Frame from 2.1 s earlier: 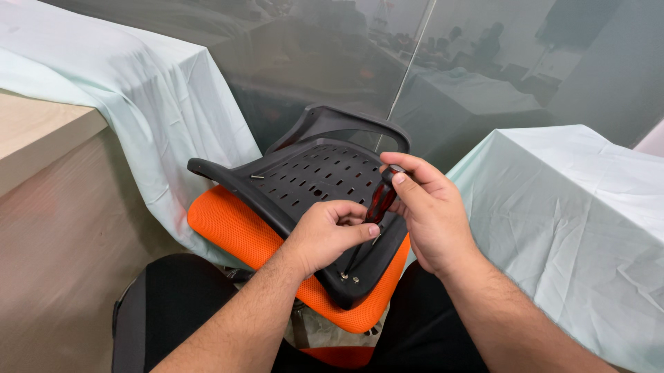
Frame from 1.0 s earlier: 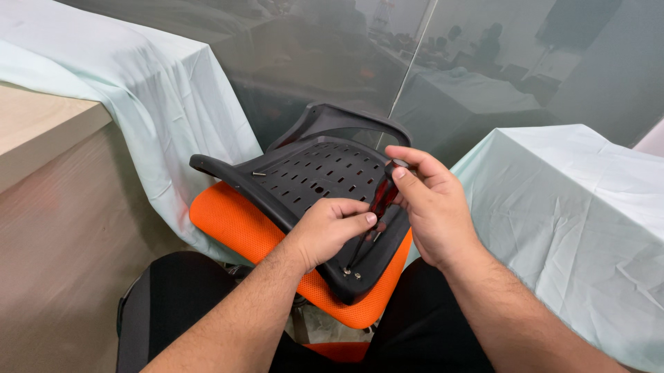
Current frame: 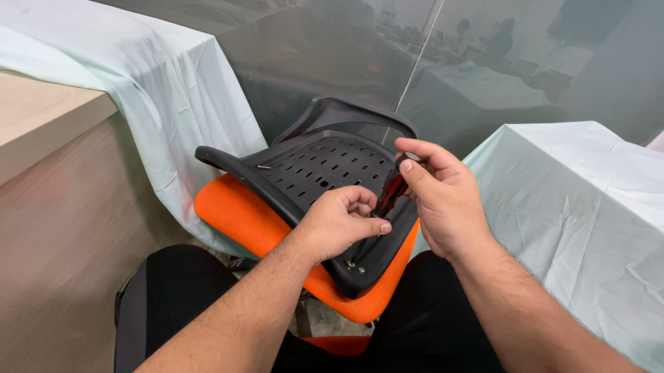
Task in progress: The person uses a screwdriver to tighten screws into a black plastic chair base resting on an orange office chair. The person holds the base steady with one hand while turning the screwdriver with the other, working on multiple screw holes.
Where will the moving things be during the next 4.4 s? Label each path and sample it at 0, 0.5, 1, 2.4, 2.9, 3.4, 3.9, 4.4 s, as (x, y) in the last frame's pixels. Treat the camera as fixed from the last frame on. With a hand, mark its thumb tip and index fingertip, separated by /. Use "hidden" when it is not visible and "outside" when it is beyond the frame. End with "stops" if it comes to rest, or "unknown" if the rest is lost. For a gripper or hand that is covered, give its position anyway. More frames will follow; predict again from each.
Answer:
left hand: (384, 226)/(378, 214) (384, 213)/(389, 217) (383, 215)/(388, 217) (385, 219)/(388, 213) (388, 222)/(382, 205) (339, 259)/(338, 259) (356, 270)/(342, 258) (358, 272)/(342, 259)
right hand: (407, 161)/(397, 142) (416, 164)/(401, 144) (418, 166)/(401, 148) (406, 165)/(393, 146) (406, 173)/(404, 146) (411, 173)/(409, 143) (403, 176)/(398, 142) (417, 179)/(412, 147)

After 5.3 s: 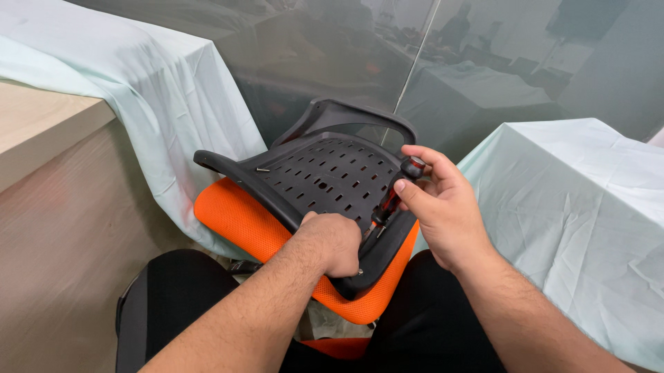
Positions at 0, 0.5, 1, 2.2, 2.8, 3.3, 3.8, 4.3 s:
left hand: (344, 267)/(339, 264) (342, 269)/(337, 265) (345, 270)/(337, 265) (347, 269)/(338, 261) (358, 277)/(342, 261) (386, 226)/(385, 217) (392, 217)/(389, 209) (381, 258)/(368, 230)
right hand: (399, 184)/(401, 148) (407, 185)/(411, 148) (410, 187)/(404, 151) (405, 187)/(402, 151) (400, 184)/(405, 142) (406, 174)/(402, 148) (414, 169)/(414, 142) (412, 175)/(420, 142)

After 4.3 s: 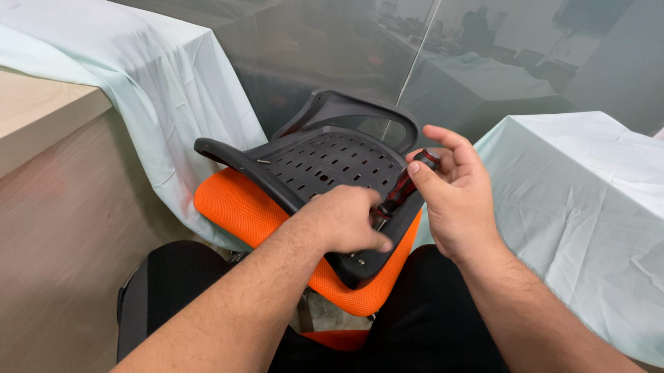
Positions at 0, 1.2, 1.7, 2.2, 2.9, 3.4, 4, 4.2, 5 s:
left hand: (383, 250)/(369, 222) (342, 260)/(337, 260) (346, 260)/(341, 255) (346, 261)/(338, 260) (344, 260)/(340, 259) (342, 259)/(342, 260) (351, 262)/(341, 257) stops
right hand: (416, 166)/(425, 132) (404, 167)/(406, 137) (409, 168)/(415, 129) (414, 167)/(412, 138) (401, 179)/(403, 139) (399, 177)/(414, 129) (408, 175)/(402, 138) (399, 170)/(400, 135) (398, 178)/(401, 138)

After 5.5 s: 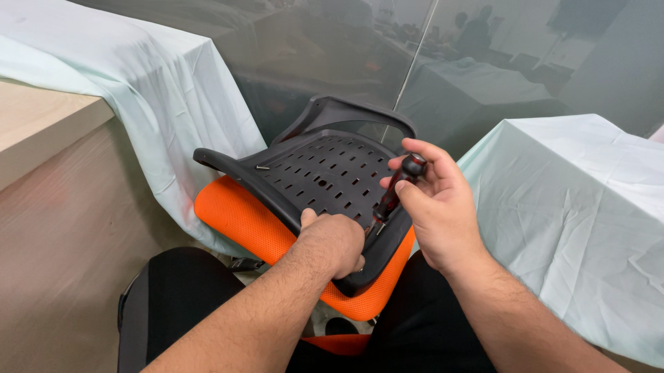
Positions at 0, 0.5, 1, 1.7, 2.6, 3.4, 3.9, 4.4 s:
red and black screwdriver: (390, 199) (404, 209) (407, 217) (406, 218) (393, 217) (386, 215) stops
left hand: (358, 265)/(342, 265) (340, 247)/(348, 250) (396, 234)/(397, 223) (388, 236)/(384, 235) (390, 232)/(381, 239) (389, 239)/(376, 234) (387, 235)/(382, 227) (382, 229)/(382, 230)
right hand: (401, 184)/(403, 145) (417, 194)/(425, 172) (418, 201)/(426, 181) (417, 202)/(426, 180) (403, 206)/(403, 179) (397, 203)/(395, 171) (406, 194)/(398, 176) (411, 190)/(396, 174)

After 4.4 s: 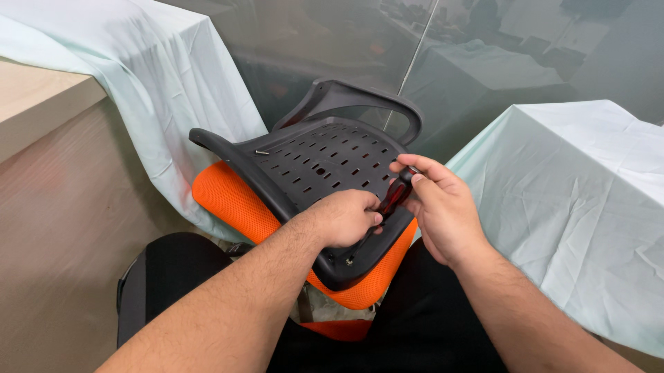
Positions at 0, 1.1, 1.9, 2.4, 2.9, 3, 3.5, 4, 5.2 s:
left hand: (384, 216)/(384, 217) (349, 266)/(341, 259) (339, 263)/(343, 252) (340, 257)/(343, 249) (341, 263)/(344, 254) (342, 260)/(344, 251) (369, 257)/(356, 241) (390, 221)/(380, 205) (387, 204)/(390, 200)
right hand: (416, 176)/(400, 159) (403, 197)/(400, 167) (407, 186)/(401, 158) (399, 184)/(397, 159) (398, 183)/(397, 160) (401, 182)/(400, 156) (409, 181)/(399, 158) (400, 169)/(393, 153) (411, 172)/(397, 156)

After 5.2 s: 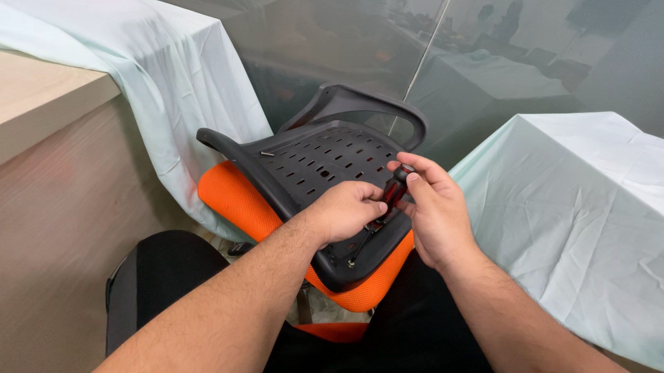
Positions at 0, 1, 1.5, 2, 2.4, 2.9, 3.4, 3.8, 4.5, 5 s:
left hand: (389, 206)/(392, 202) (389, 221)/(379, 214) (383, 210)/(386, 212) (384, 206)/(389, 211) (381, 204)/(388, 206) (383, 211)/(384, 210) (382, 217)/(377, 205) (382, 219)/(377, 210) (380, 209)/(382, 205) (382, 220)/(376, 211)
right hand: (413, 175)/(400, 159) (400, 178)/(392, 159) (404, 177)/(396, 159) (405, 182)/(390, 164) (403, 177)/(389, 159) (401, 175)/(387, 160) (397, 177)/(388, 161) (401, 175)/(392, 160) (405, 178)/(392, 160) (395, 178)/(386, 162)

